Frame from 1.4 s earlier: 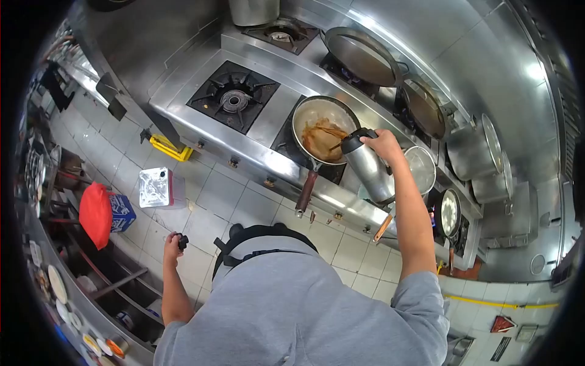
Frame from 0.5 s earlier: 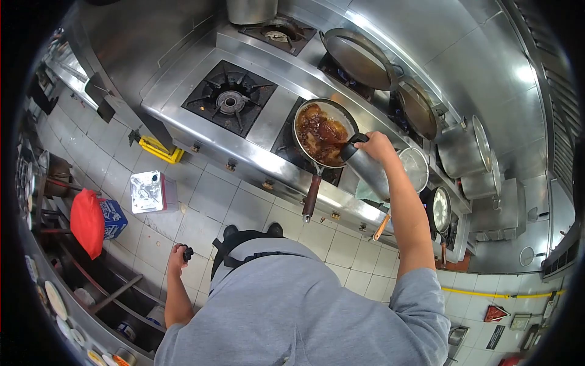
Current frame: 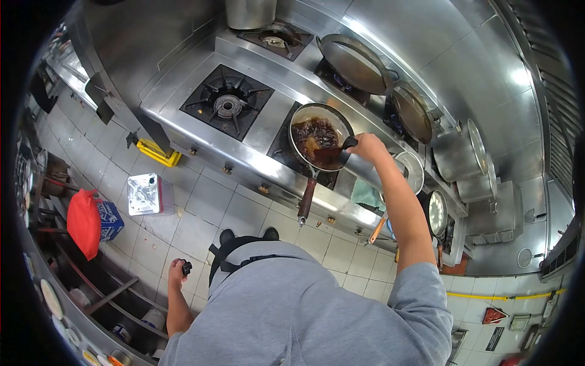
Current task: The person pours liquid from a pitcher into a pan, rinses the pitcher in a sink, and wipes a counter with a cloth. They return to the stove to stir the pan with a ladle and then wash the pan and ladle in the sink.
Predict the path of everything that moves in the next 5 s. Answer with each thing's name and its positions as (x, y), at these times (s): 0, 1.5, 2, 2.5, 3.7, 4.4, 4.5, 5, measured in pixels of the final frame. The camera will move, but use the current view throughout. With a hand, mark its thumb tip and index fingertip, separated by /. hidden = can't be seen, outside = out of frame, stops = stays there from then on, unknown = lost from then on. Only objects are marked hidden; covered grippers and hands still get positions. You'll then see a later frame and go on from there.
steel pitcher with black top: (351, 146) (359, 149) (352, 213) (326, 307) outside outside outside outside
black pitcher lid: (186, 268) (188, 227) (198, 207) (201, 246) (341, 295) (414, 350) (416, 355) (431, 357)
left hand: (183, 262)/(182, 260) (186, 220)/(189, 221) (203, 201)/(203, 200) (209, 245)/(207, 244) (350, 304)/(347, 296) (418, 354)/(419, 352) (420, 358)/(421, 356) (434, 359)/(435, 357)
right hand: (350, 151)/(356, 143) (354, 132)/(363, 128) (371, 228)/(371, 228) (335, 310)/(330, 311) outside outside outside outside

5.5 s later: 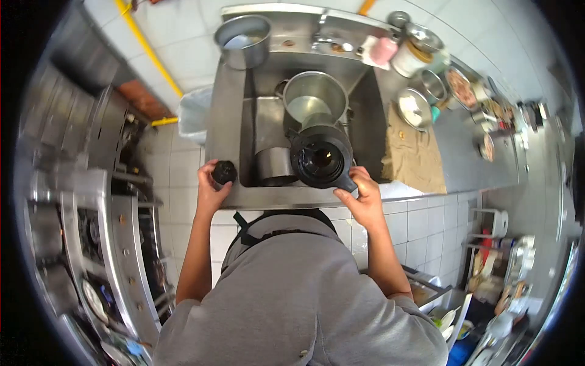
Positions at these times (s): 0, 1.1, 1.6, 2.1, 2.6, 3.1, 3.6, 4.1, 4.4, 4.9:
steel pitcher with black top: (321, 154) (324, 154) (311, 163) (304, 161) (317, 165) stops
small steel pot: (275, 166) (278, 144) (280, 149) (277, 143) stops
left hand: (228, 185)/(213, 170) (282, 154)/(282, 138) (276, 142)/(267, 131) (298, 147)/(294, 147) (302, 152)/(299, 136) (411, 180)/(409, 169) (446, 157)/(446, 146) (449, 168)/(441, 159) (425, 232)/(417, 230) (422, 250)/(414, 251)
right hand: (334, 195)/(346, 186) (340, 162)/(342, 171) (326, 174)/(328, 176) (315, 180)/(312, 178) (336, 167)/(336, 161) (441, 205)/(437, 196) (501, 150)/(502, 146) (494, 108)/(493, 104) (483, 99)/(481, 95) (489, 96)/(489, 94)

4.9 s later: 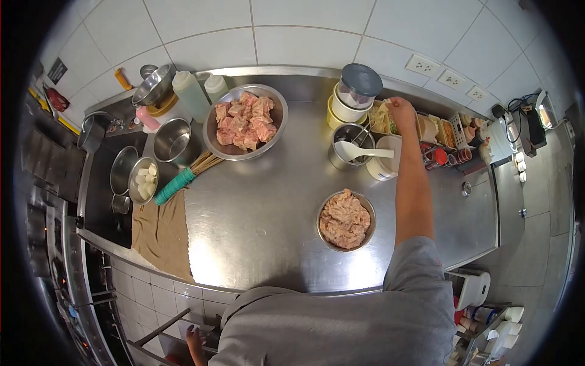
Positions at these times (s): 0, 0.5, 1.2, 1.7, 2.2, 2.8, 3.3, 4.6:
handful of pale yellow slices: (388, 103) (386, 116) (112, 289) (91, 289) (80, 301) (84, 334) hidden hidden
left hand: (196, 328)/(193, 325) (200, 321)/(196, 317) (170, 329)/(169, 326) (116, 329)/(118, 326) (102, 331)/(104, 329) (127, 347)/(130, 347) outside outside
right hand: (386, 106)/(388, 100) (388, 119)/(388, 115) (111, 287)/(108, 284) (90, 289)/(89, 287) (79, 301)/(79, 301) (84, 334)/(84, 334) unknown

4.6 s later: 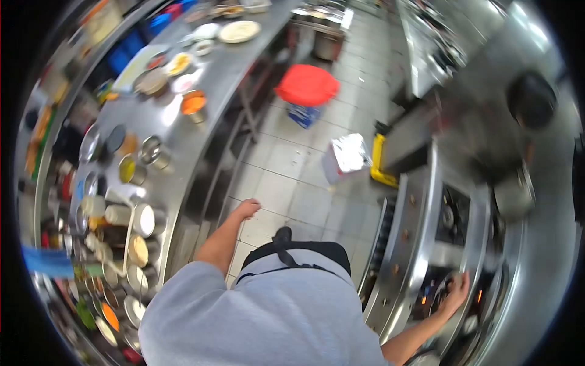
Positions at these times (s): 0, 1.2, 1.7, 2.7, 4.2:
steel cup of carrot slices: (193, 105) (193, 105) (188, 117) stops
steel cup of yellow oil: (131, 170) (131, 170) (131, 170) (134, 173) (141, 188)
left hand: (260, 206)/(260, 207) (204, 105)/(197, 105) (193, 124)/(186, 125) (133, 154)/(125, 155) (144, 176)/(142, 173)
right hand: (457, 278)/(462, 270) (337, 119)/(334, 118) (349, 141)/(349, 144) (294, 138)/(294, 138) (265, 131)/(265, 132)

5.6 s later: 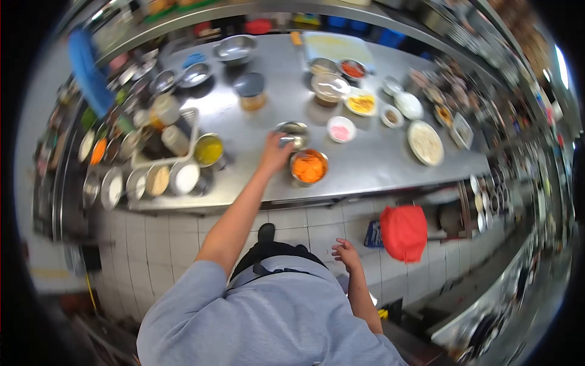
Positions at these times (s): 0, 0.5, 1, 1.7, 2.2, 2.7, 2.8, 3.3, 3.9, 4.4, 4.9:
steel cup with small ladle: (292, 136) (306, 134) (306, 134) hidden hidden hidden hidden hidden hidden hidden hidden
left hand: (293, 144)/(283, 134) (224, 239)/(226, 236) (191, 309)/(194, 310) (204, 331)/(206, 330) (155, 308)/(159, 308) (191, 304)/(197, 300) (199, 299)/(205, 298) (209, 331)/(213, 329) (213, 330)/(218, 328) (205, 326)/(211, 324) (157, 318)/(161, 318)
right hand: (335, 247)/(336, 240) (333, 259)/(334, 262) (249, 231)/(249, 228) (177, 230)/(177, 228) (108, 254)/(109, 254) (135, 285)/(138, 287) (135, 288)/(138, 289) (142, 287)/(144, 285) (143, 288)/(144, 286) (137, 292)/(138, 290) (120, 247)/(122, 245)

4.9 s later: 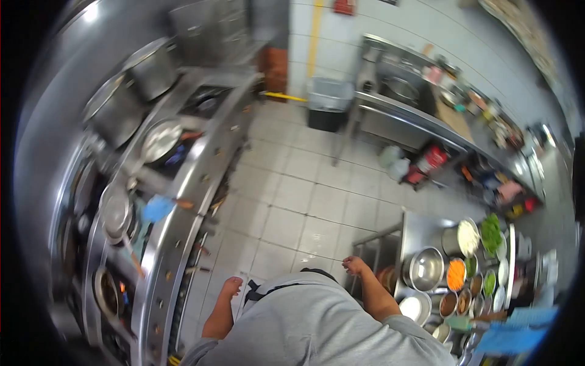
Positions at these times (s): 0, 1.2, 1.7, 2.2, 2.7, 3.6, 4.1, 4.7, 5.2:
bamboo brush with teal handle: hidden (461, 107) (461, 107) (461, 107) (461, 107) (461, 107) (464, 107) (472, 104) (472, 100)
left hand: (243, 280)/(242, 282) (344, 150)/(343, 151) (388, 172)/(386, 174) (454, 138)/(456, 137) (485, 141)/(487, 139) (450, 93)/(447, 95) (464, 110)/(461, 105) (475, 115)/(471, 112) (446, 106)/(445, 105)
right hand: (342, 264)/(343, 263) (377, 214)/(378, 216) (415, 177)/(412, 179) (454, 173)/(452, 174) (464, 209)/(461, 212) (490, 179)/(488, 181) (484, 164)/(481, 167) (484, 169)/(482, 171) (471, 130)/(469, 124)

